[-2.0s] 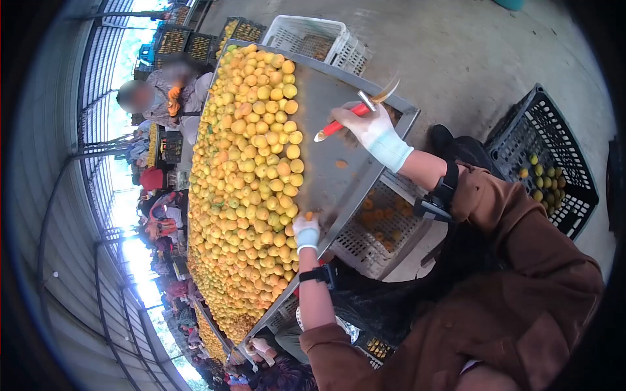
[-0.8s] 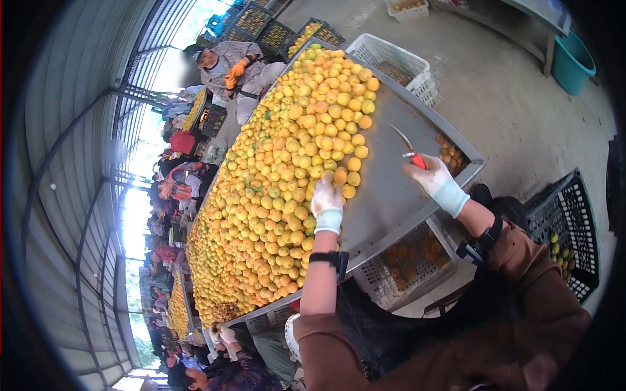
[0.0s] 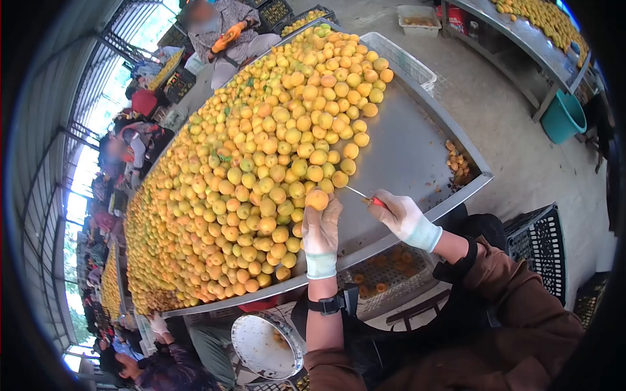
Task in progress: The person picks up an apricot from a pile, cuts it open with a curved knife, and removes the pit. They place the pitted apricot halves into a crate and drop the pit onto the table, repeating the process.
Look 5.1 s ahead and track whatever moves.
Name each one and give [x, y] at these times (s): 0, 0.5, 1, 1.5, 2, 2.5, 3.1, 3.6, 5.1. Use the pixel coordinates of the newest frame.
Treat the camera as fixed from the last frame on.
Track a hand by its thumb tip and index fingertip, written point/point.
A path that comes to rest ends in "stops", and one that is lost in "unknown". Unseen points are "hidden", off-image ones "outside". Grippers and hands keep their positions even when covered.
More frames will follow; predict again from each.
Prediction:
curved knife with red handle: [372, 199] [351, 216] [358, 216] [358, 219] [349, 221] [352, 216] [355, 218] stops
yellow-orange apricot: [317, 199] [313, 211] [319, 209] [318, 211] [327, 213] [330, 209] [336, 212] stops
left hand: [310, 208]/[315, 191] [322, 217]/[304, 202] [329, 213]/[311, 200] [330, 216]/[308, 203] [315, 216]/[331, 208] [323, 212]/[327, 199] [321, 214]/[338, 206] [337, 210]/[337, 202] [340, 212]/[336, 204]
right hand: [372, 210]/[376, 205] [349, 227]/[355, 221] [357, 227]/[364, 222] [355, 228]/[364, 225] [345, 230]/[356, 224] [348, 225]/[358, 220] [350, 227]/[361, 220] [354, 226]/[367, 222] [357, 227]/[362, 224]

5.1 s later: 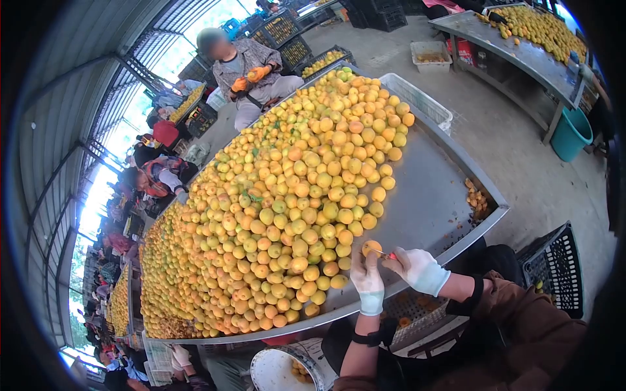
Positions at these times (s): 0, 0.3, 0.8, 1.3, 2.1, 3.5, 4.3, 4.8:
curved knife with red handle: [388, 255] [388, 255] [387, 257] [388, 257] [388, 257] [403, 239] [406, 227] [409, 236]
yellow-orange apricot: [372, 249] [372, 250] [372, 251] [372, 252] [369, 253] [392, 252] [365, 255] [381, 262]
left hand: [373, 251]/[368, 244] [372, 251]/[368, 244] [370, 252]/[372, 249] [373, 252]/[372, 247] [361, 253]/[374, 250] [396, 256]/[386, 239] [353, 256]/[366, 241] [395, 256]/[391, 247]
right hand: [388, 264]/[392, 262] [387, 264]/[396, 260] [385, 266]/[394, 261] [385, 265]/[395, 261] [384, 267]/[398, 262] [394, 254]/[394, 240] [403, 232]/[402, 253] [404, 243]/[409, 261]

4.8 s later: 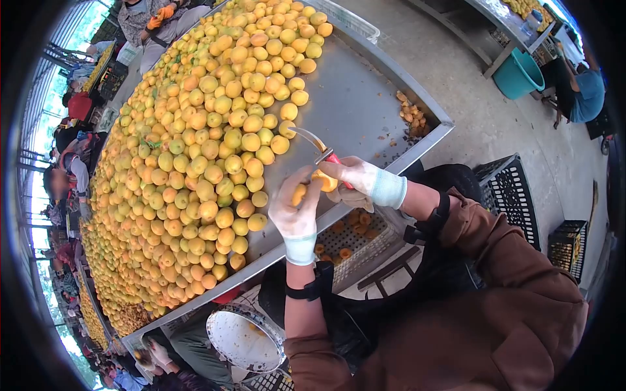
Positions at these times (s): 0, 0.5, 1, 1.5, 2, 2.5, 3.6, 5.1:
curved knife with red handle: [329, 156] [326, 174] [334, 152] [315, 180] [367, 113] [351, 171] [347, 158] [460, 91]
yellow-orange apricot: [297, 194] [283, 194] [302, 188] [306, 192] [293, 191] [292, 187] [295, 194] [326, 134]
apricot half: [325, 180] [326, 199] hidden hidden hidden hidden hidden hidden
brown apricot pit: [286, 187] [295, 187] [303, 188] [298, 189] [293, 190] [292, 187] [295, 193] hidden
left hand: [314, 185]/[307, 173] [275, 183]/[278, 180] [277, 179]/[306, 167] [287, 180]/[307, 170] [270, 180]/[299, 179] [272, 182]/[294, 177] [273, 183]/[295, 183] [332, 133]/[329, 129]
right hand: [323, 166]/[334, 189] [322, 199]/[327, 202] [326, 166]/[320, 161] [314, 190]/[310, 176] [351, 119]/[344, 135] [331, 180]/[321, 176] [319, 173]/[315, 170] [453, 75]/[435, 79]

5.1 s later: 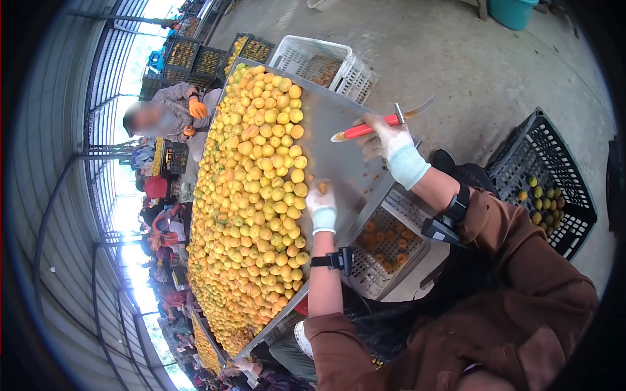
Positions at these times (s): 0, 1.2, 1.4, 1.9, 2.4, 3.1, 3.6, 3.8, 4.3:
curved knife with red handle: [387, 121] [364, 128] [350, 139] [326, 167] [318, 185] [315, 190] [301, 202] [306, 198] [301, 180]
yellow-orange apricot: [323, 188] [343, 192] [345, 241] hidden hidden hidden hidden hidden hidden
orange apricot: hidden hidden hidden hidden hidden [224, 173] [254, 227] [243, 219] hidden
left hand: [326, 185]/[324, 182] [352, 194]/[351, 187] [352, 241]/[353, 235] [330, 283]/[327, 272] [235, 222]/[233, 220] [228, 170]/[222, 170] [237, 220]/[252, 216] [231, 206]/[239, 208] [241, 141]/[240, 154]
right hand: [367, 115]/[356, 127] [338, 134]/[341, 138] [333, 136]/[340, 150] [321, 182]/[323, 172] [313, 200]/[317, 191] [310, 198]/[320, 193] [296, 213]/[304, 209] [302, 210]/[309, 205] [294, 187]/[301, 186]

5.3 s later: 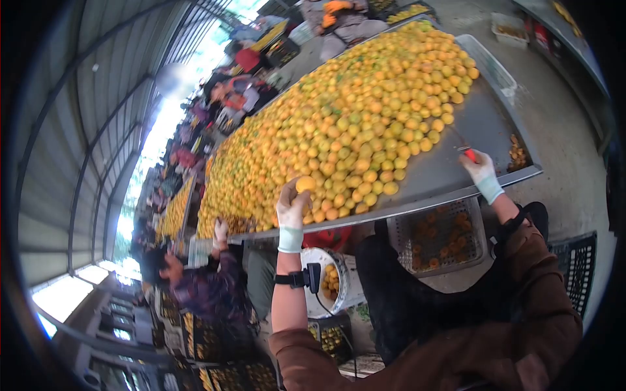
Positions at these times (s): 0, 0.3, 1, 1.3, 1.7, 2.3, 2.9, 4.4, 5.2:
curved knife with red handle: [468, 152] [475, 159] [447, 161] [441, 149] [435, 157] [431, 168] stops
orange apricot: hidden [284, 267] [356, 204] [393, 158] [408, 154] [407, 160] [408, 159] [417, 160] [422, 160]
yellow apricot: [306, 186] [290, 254] hidden hidden hidden hidden hidden hidden hidden
left hand: [304, 192]/[300, 180] [295, 261]/[284, 251] [342, 201]/[357, 195] [376, 153]/[400, 150] [394, 154]/[408, 148] [394, 158]/[406, 154] [398, 156]/[407, 154] [404, 157]/[424, 157] [412, 158]/[426, 158]
right hand: [461, 157]/[461, 158] [465, 166]/[466, 173] [443, 173]/[447, 171] [439, 159]/[439, 156] [434, 163]/[437, 162] [429, 173]/[435, 171] [429, 176]/[438, 175] [431, 172]/[439, 170] [430, 172]/[437, 169]

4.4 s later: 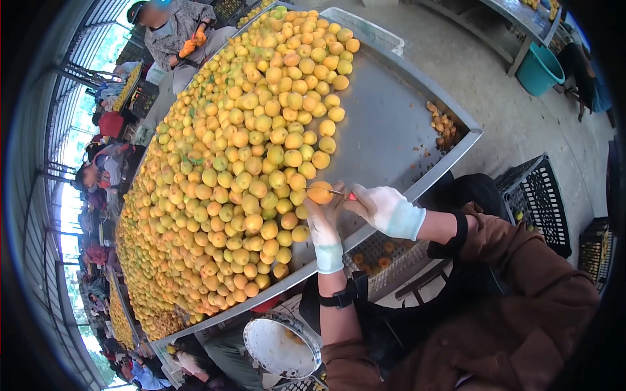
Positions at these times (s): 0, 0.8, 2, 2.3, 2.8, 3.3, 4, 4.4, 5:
orange apricot: [320, 193] [326, 193] [338, 194] [331, 192] [328, 190] [331, 194] [331, 193] [329, 190] [321, 192]
left hand: [302, 201]/[327, 182] [313, 201]/[331, 185] [337, 192]/[338, 192] [328, 191]/[335, 190] [309, 196]/[324, 180] [312, 196]/[334, 193] [311, 197]/[337, 185] [315, 195]/[332, 179] [316, 200]/[320, 182]
right hand: [348, 207]/[356, 197] [346, 206]/[352, 195] [361, 211]/[357, 210] [358, 208]/[368, 201] [354, 207]/[369, 198] [349, 207]/[365, 201] [353, 206]/[366, 198] [354, 205]/[366, 197] [352, 206]/[362, 227]

